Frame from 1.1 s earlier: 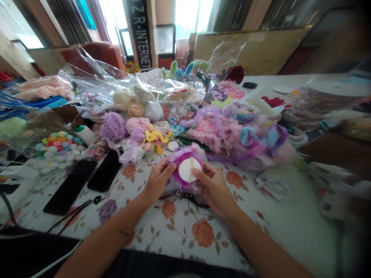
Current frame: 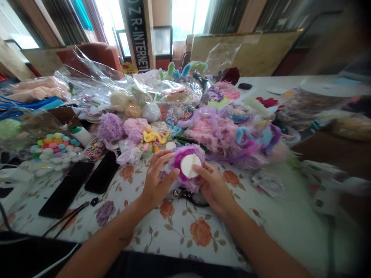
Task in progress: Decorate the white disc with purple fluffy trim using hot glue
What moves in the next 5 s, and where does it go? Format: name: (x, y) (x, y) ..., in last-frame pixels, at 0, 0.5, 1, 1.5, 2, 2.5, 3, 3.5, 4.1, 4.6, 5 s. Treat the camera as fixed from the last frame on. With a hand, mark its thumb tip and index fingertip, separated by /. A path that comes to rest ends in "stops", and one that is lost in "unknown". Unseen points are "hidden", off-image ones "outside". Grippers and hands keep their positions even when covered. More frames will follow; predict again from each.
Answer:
white disc ornament with purple fluff and doll face: (190, 165) (187, 168) (189, 166) (190, 163) (190, 163) (195, 168) (188, 170) (185, 170) (183, 171) (203, 161) (177, 164)
left hand: (177, 168)/(175, 155) (174, 165)/(172, 157) (178, 166)/(172, 150) (179, 171)/(179, 155) (178, 169)/(178, 155) (170, 166)/(170, 150) (176, 173)/(172, 158) (180, 169)/(178, 164) (177, 164)/(175, 161) (167, 155)/(178, 160) (177, 166)/(176, 155)
right hand: (192, 164)/(191, 159) (190, 167)/(189, 161) (191, 166)/(189, 158) (193, 163)/(192, 157) (193, 166)/(192, 158) (201, 159)/(190, 163) (204, 162)/(202, 161) (189, 170)/(188, 169) (186, 170)/(186, 167) (196, 171)/(195, 165) (192, 179)/(181, 169)

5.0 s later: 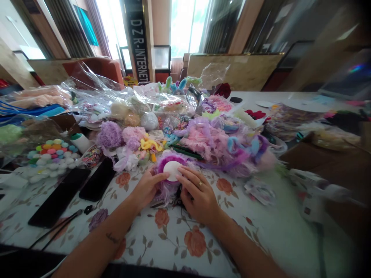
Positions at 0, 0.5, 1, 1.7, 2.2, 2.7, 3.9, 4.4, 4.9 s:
white disc ornament with purple fluff and doll face: (172, 171) (178, 177) (180, 177) (179, 175) (180, 178) (175, 182) (163, 170) (165, 172) (168, 174)
white hot glue gun: (316, 192) (316, 192) (316, 192) (316, 192) (316, 192) (316, 192) (316, 192) (318, 192) (319, 206)
left hand: (171, 172)/(171, 163) (176, 179)/(171, 162) (176, 178)/(175, 166) (177, 182)/(179, 171) (179, 183)/(179, 169) (175, 186)/(178, 172) (163, 173)/(158, 160) unknown
right hand: (186, 186)/(175, 175) (180, 179)/(182, 171) (181, 180)/(182, 167) (178, 184)/(181, 168) (179, 186)/(185, 172) (181, 170)/(180, 172) (226, 166)/(222, 164) (301, 200)/(314, 207) (295, 204)/(277, 204)

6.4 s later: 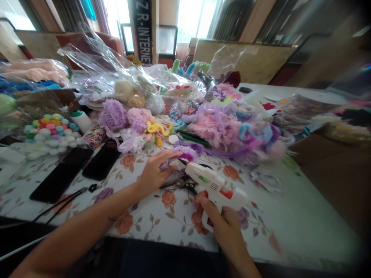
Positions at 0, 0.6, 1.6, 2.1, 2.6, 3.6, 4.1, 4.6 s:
right hand: (197, 197)/(194, 203) (201, 195)/(199, 206) (200, 195)/(199, 206) (201, 195)/(200, 205) (201, 195)/(199, 204) (196, 196)/(197, 207) (202, 194)/(200, 206) (201, 194)/(201, 206)

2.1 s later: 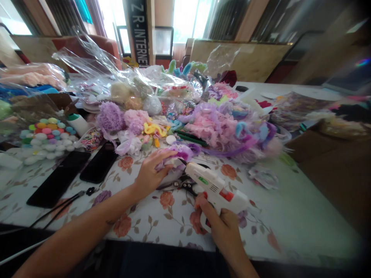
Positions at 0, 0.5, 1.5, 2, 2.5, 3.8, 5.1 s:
left hand: (174, 165)/(177, 153) (174, 165)/(177, 152) (174, 165)/(177, 152) (174, 164)/(176, 152) (174, 164)/(175, 152) (174, 164)/(175, 150) (170, 160)/(165, 144)
right hand: (198, 194)/(197, 205) (198, 195)/(197, 204) (193, 196)/(194, 207) (199, 194)/(198, 205) (198, 194)/(198, 206) (197, 192)/(198, 209) (199, 192)/(194, 195)

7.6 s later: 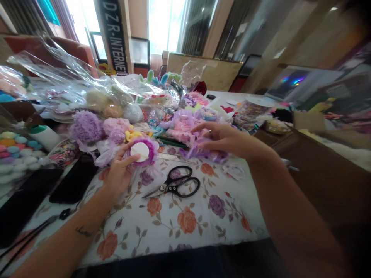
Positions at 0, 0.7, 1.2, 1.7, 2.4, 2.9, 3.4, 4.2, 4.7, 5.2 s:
white disc ornament with purple fluff and doll face: (140, 152) (125, 143) (128, 145) (135, 148) (131, 146) (131, 146) (152, 163) (164, 185) (164, 190) (166, 191)
long purple fluffy trim strip: (204, 152) (164, 164) (167, 171) (173, 170) (182, 168) (211, 167) (190, 161) (213, 168) stops
left hand: (141, 153)/(135, 141) (127, 146)/(113, 133) (128, 147)/(116, 134) (135, 150)/(125, 137) (131, 149)/(120, 135) (132, 149)/(122, 136) (150, 164)/(150, 149) (161, 188)/(168, 167) (160, 193)/(169, 170) (161, 194)/(165, 167)
right hand: (199, 145)/(191, 136) (156, 193)/(151, 194) (181, 165)/(179, 167) unknown

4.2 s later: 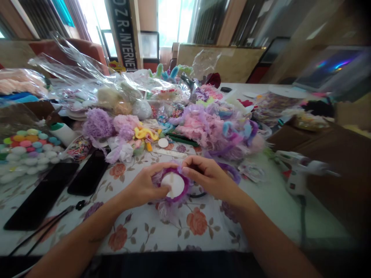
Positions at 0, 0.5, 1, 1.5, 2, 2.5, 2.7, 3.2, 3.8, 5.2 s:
white disc ornament with purple fluff and doll face: (172, 185) (173, 190) (174, 191) (174, 189) (175, 191) (175, 192) (175, 192) (175, 193) (175, 191) (171, 181)
left hand: (170, 188)/(177, 166) (168, 192)/(178, 169) (170, 194)/(174, 166) (170, 192)/(175, 174) (171, 194)/(177, 174) (171, 194)/(175, 171) (171, 194)/(174, 171) (174, 196)/(174, 169) (174, 193)/(175, 168) (172, 182)/(167, 158)
right hand: (182, 167)/(185, 173) (176, 170)/(181, 176) (179, 170)/(184, 174) (180, 169)/(185, 174) (177, 172)/(182, 179) (176, 173)/(182, 179) (176, 175)/(182, 180) (176, 176)/(180, 181) (177, 173)/(180, 179) (182, 169)/(184, 174)

